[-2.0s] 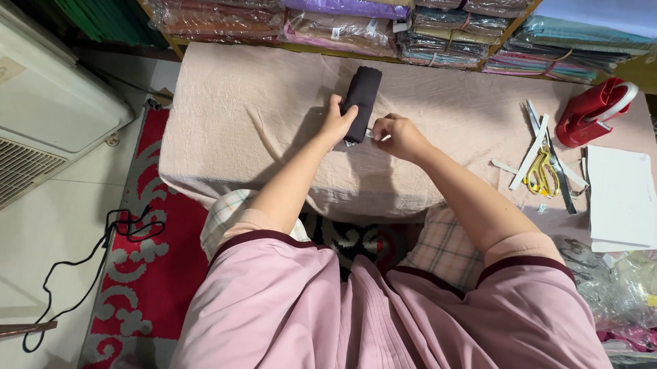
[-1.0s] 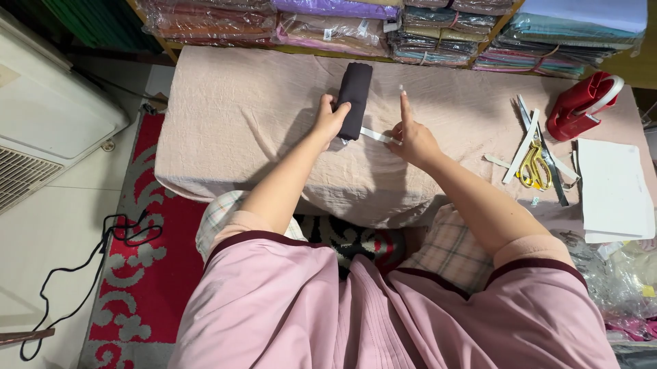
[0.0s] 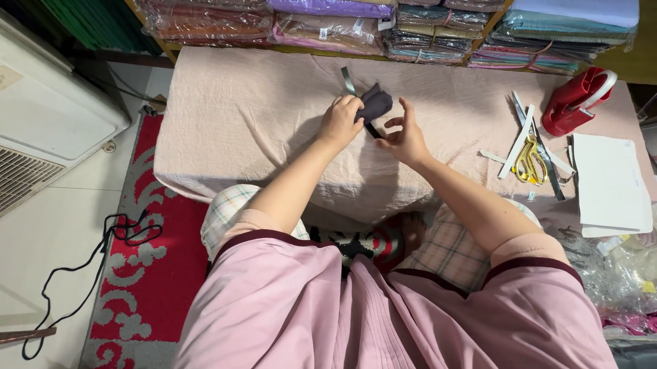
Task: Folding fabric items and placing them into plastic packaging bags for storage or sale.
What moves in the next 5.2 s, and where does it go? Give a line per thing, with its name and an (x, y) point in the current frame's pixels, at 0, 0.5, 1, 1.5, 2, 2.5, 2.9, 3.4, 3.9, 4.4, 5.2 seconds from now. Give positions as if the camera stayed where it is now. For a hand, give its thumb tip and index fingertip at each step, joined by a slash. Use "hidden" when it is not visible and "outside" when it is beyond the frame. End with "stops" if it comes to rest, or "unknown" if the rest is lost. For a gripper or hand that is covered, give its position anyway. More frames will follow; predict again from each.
dark purple rolled fabric: (372, 106) (374, 111) (363, 123) (360, 130) (364, 134) (373, 135) (371, 133) (354, 129) (353, 123) (356, 120) (358, 125)
white and dark paper strip: (370, 126) (355, 96) (360, 103) (363, 105) (361, 106) (360, 112) (365, 122) (361, 127) (360, 118) (361, 123) (360, 125)
small piece of clear tape: (400, 98) (381, 99) (365, 91) (369, 80) hidden hidden hidden hidden hidden hidden (364, 76)
left hand: (359, 120)/(361, 107) (364, 126)/(364, 120) (366, 142)/(366, 137) (369, 146)/(365, 144) (369, 145)/(363, 134) (363, 144)/(367, 139) (365, 145)/(363, 133) (359, 137)/(355, 126) (361, 128)/(353, 117) (362, 129)/(360, 118) (357, 125)/(357, 115)
right hand: (375, 141)/(401, 99) (384, 148)/(385, 102) (371, 128)/(369, 94) (368, 127)/(369, 83) (362, 117)/(371, 76) (361, 103)/(378, 57) (361, 109)/(371, 59) (356, 125)/(354, 79) (362, 126)/(352, 89) (366, 122)/(364, 84) (364, 127)/(367, 80)

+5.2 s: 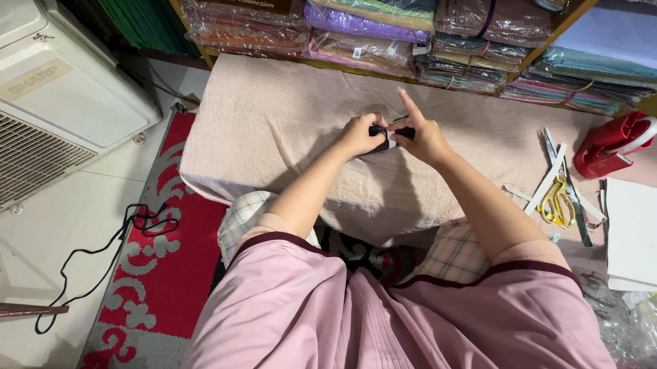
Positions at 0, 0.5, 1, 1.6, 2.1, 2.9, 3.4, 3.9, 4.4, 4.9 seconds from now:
dark purple rolled fabric: (388, 136) (386, 132) (398, 122) (401, 123) (401, 122) (401, 123) (401, 122) (398, 121) stops
small piece of clear tape: (400, 89) (396, 104) hidden hidden hidden hidden hidden hidden hidden hidden
right hand: (395, 138)/(403, 93) (398, 118)/(399, 113) (399, 129)/(395, 137) (397, 131)/(396, 139) (398, 131)/(397, 140) (396, 128)/(398, 139) (392, 125)/(397, 140) (392, 136)/(402, 142) stops

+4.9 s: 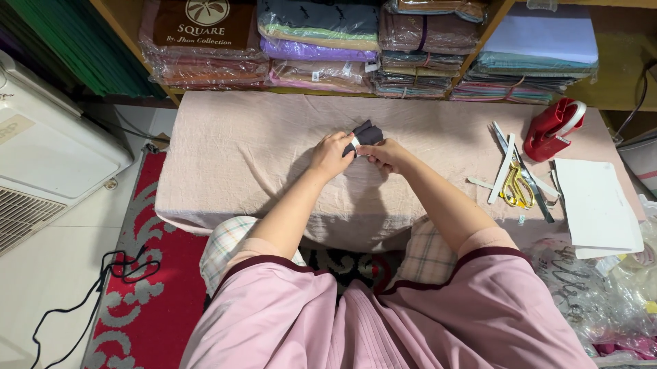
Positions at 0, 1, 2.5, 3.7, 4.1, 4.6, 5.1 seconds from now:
dark purple rolled fabric: (361, 138) (359, 140) (365, 100) (359, 72) outside outside hidden
white and dark paper strip: (355, 142) (356, 143) (367, 98) (360, 70) outside outside hidden
left hand: (352, 153)/(354, 135) (350, 159)/(349, 131) (363, 117)/(322, 98) (352, 132)/(348, 84) (361, 40)/outside outside outside
right hand: (360, 151)/(371, 159) (360, 154)/(369, 161) (393, 127)/(381, 118) (364, 120)/(361, 100) (370, 26)/(357, 8) outside unknown

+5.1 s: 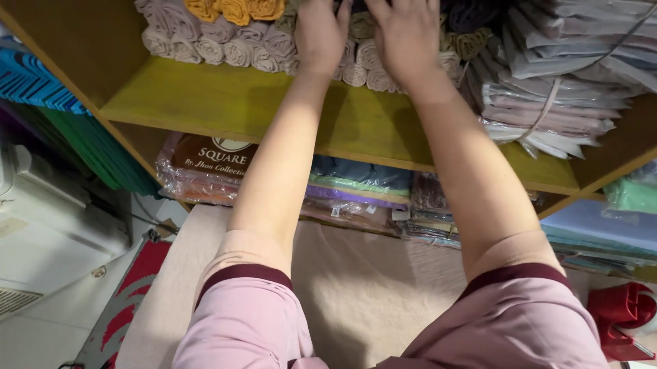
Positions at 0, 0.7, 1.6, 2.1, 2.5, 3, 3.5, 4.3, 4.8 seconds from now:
stack of folded yellow, green and blue fabrics: (359, 176) (359, 176) (359, 176) (359, 176) (359, 176) (359, 176) (359, 176) (359, 176) (343, 166)
clear plastic packaging bag: (359, 176) (359, 176) (359, 176) (359, 176) (359, 176) (359, 176) (359, 176) (359, 176) (343, 166)
left hand: (344, 5)/outside (348, 118)/(333, 96) (308, 324)/(298, 294) (311, 362)/(299, 326) (271, 331)/(253, 299) (196, 292)/(178, 267) (219, 237)/(197, 207) (229, 231)/(213, 203) (238, 240)/(226, 212)

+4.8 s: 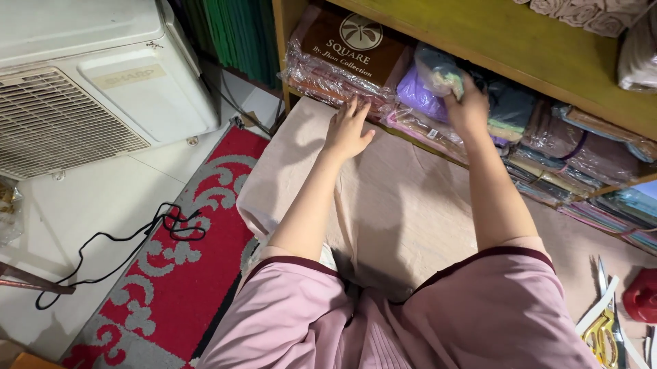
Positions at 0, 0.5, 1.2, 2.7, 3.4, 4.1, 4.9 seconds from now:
stack of folded yellow, green and blue fabrics: (474, 92) (445, 90) (469, 181) (396, 231) (406, 215) stops
clear plastic packaging bag: (474, 92) (441, 86) (475, 175) (404, 233) (414, 218) stops
left hand: (372, 131)/(368, 102) (376, 135)/(361, 101) (404, 196)/(386, 165) (356, 177)/(346, 158) (356, 171)/(352, 173) (348, 184)/(340, 184) (346, 177)/(348, 179)
right hand: (447, 92)/(460, 70) (489, 109)/(489, 102) (572, 217)/(537, 198) (476, 298)/(477, 279) (493, 237)/(494, 241) (483, 217)/(480, 231) (481, 215)/(457, 216)

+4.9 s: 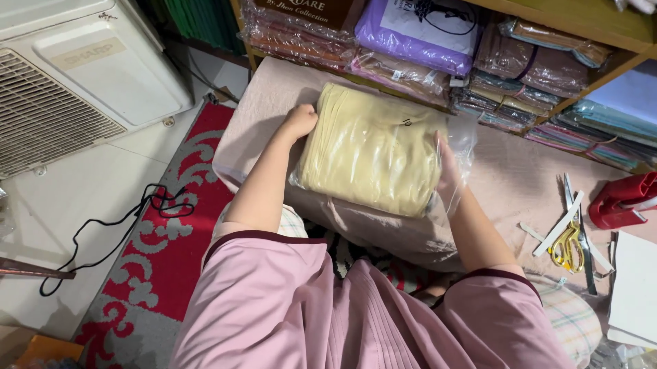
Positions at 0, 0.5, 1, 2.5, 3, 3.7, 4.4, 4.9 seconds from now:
stack of folded yellow, green and blue fabrics: (372, 150) (366, 137) (380, 145) (392, 150) (389, 157) (367, 150) (368, 151) (373, 153)
clear plastic packaging bag: (382, 151) (376, 141) (289, 138) hidden hidden hidden hidden hidden
left hand: (312, 115)/(315, 119) (289, 96)/(295, 96) (181, 116)/(186, 111) (173, 250)/(142, 269) (341, 139)/(340, 121) (433, 172)/(409, 145) (433, 181)/(405, 149) (434, 188)/(415, 175)
right hand: (440, 132)/(421, 140) (431, 132)/(414, 136) (480, 124)/(456, 132) (440, 144)/(433, 152) (437, 178)/(445, 174) (413, 186)/(435, 160) (430, 176)/(445, 168) (438, 161)/(427, 170)

